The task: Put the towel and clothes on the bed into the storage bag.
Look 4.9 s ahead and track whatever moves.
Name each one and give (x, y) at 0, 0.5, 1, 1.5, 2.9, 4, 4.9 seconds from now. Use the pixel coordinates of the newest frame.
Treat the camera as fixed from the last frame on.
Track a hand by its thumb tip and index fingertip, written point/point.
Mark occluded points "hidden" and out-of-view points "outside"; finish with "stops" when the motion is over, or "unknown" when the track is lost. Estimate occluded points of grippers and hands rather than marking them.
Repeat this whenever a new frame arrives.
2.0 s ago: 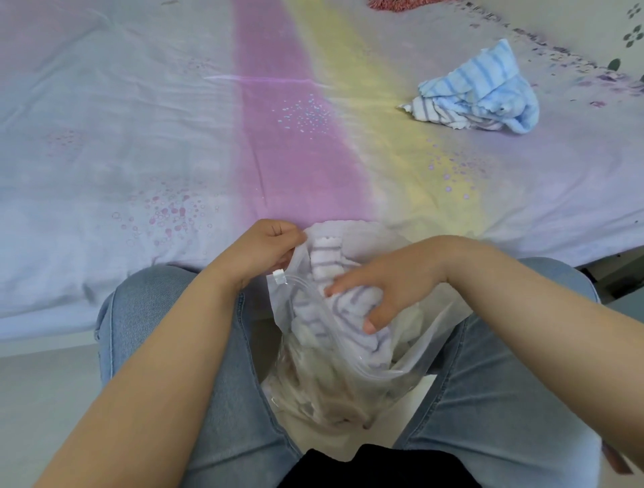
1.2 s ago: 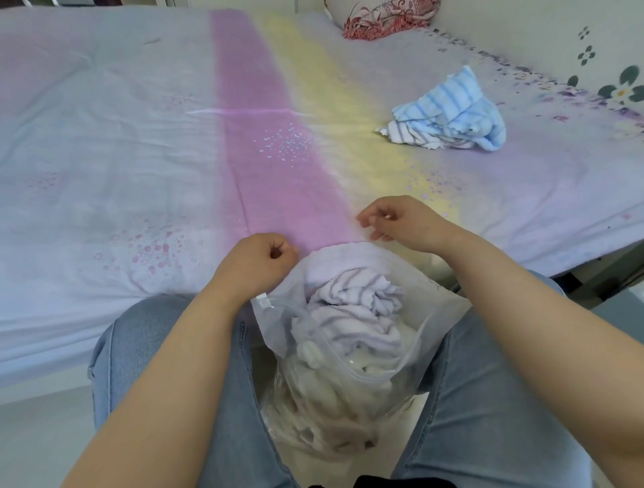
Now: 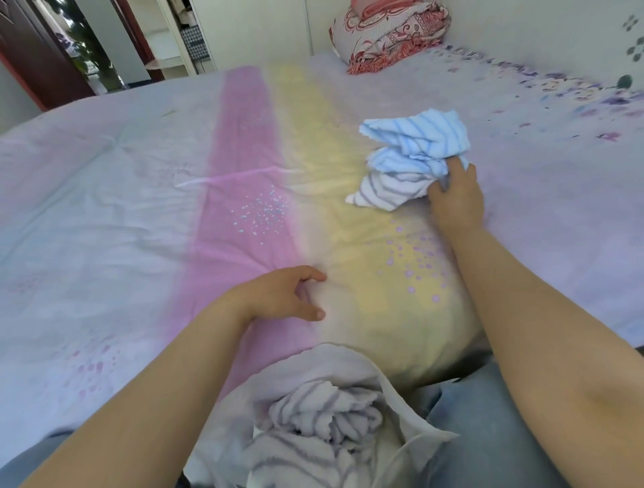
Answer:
clear plastic zip storage bag: (322, 428) (322, 428) (326, 475) (327, 469) (327, 465) (325, 465) (316, 468)
blue striped towel: (423, 143) (274, 220) (296, 245) (296, 245) (288, 256) (199, 362) (277, 368)
white towel with gray stripes: (390, 190) (265, 281) (236, 316) (260, 307) (274, 477) stops
left hand: (322, 316)/(325, 277) (249, 361)/(263, 341) (226, 405)/(234, 402) (219, 399)/(220, 407) (211, 395)/(211, 404) stops
right hand: (437, 184)/(447, 157) (308, 272)/(328, 224) (252, 336)/(257, 300) (269, 337)/(281, 293) (278, 248)/(298, 199) (241, 356)/(231, 325) outside/(269, 475)

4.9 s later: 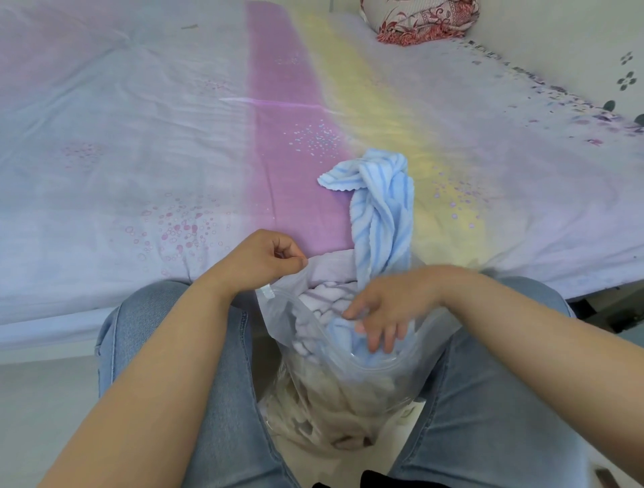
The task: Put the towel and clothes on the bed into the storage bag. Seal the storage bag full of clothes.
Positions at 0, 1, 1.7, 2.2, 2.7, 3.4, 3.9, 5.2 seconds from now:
clear plastic zip storage bag: (344, 352) (343, 359) (350, 356) (354, 359) (353, 353) (353, 361) (355, 368) (357, 360)
blue striped towel: (380, 236) (352, 288) (355, 356) (357, 365) (358, 374) (329, 350) stops
left hand: (305, 262)/(302, 267) (300, 255)/(283, 277) (296, 305)/(293, 309) (300, 309)/(310, 305) (286, 308)/(295, 303) (293, 300)/(308, 307) (299, 307)/(313, 311) (298, 286)/(307, 290)
right hand: (356, 329)/(346, 324) (375, 322)/(357, 287) (388, 379)/(337, 340) unknown

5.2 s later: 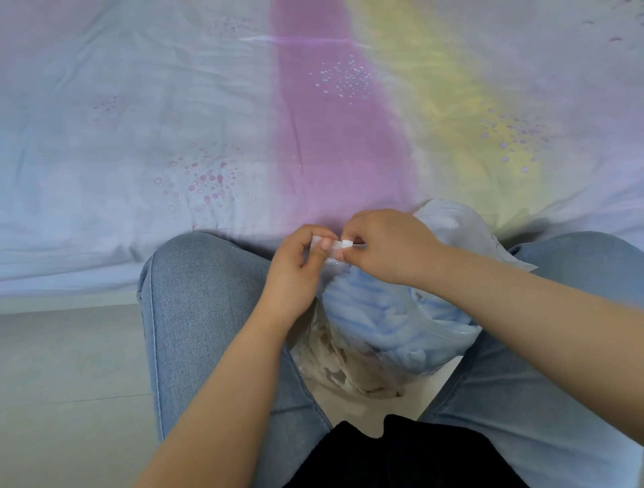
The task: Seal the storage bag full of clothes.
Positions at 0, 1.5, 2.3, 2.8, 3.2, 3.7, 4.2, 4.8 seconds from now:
clear plastic zip storage bag: (387, 312) (343, 308) (351, 309) (353, 312) (349, 311) (344, 313) (352, 321) (348, 317)
left hand: (326, 237)/(335, 241) (305, 248)/(306, 251) (349, 248)/(346, 251) (353, 248)/(350, 252) (350, 241)/(350, 247) (355, 241)/(359, 242) (359, 249)/(357, 256) (346, 241)/(344, 248)
right hand: (333, 248)/(343, 251) (365, 252)/(374, 256) (382, 255)/(398, 239) (383, 265)/(390, 251) (362, 272)/(372, 255) (360, 283)/(354, 261) (382, 261)/(403, 261) (393, 242)/(398, 238)

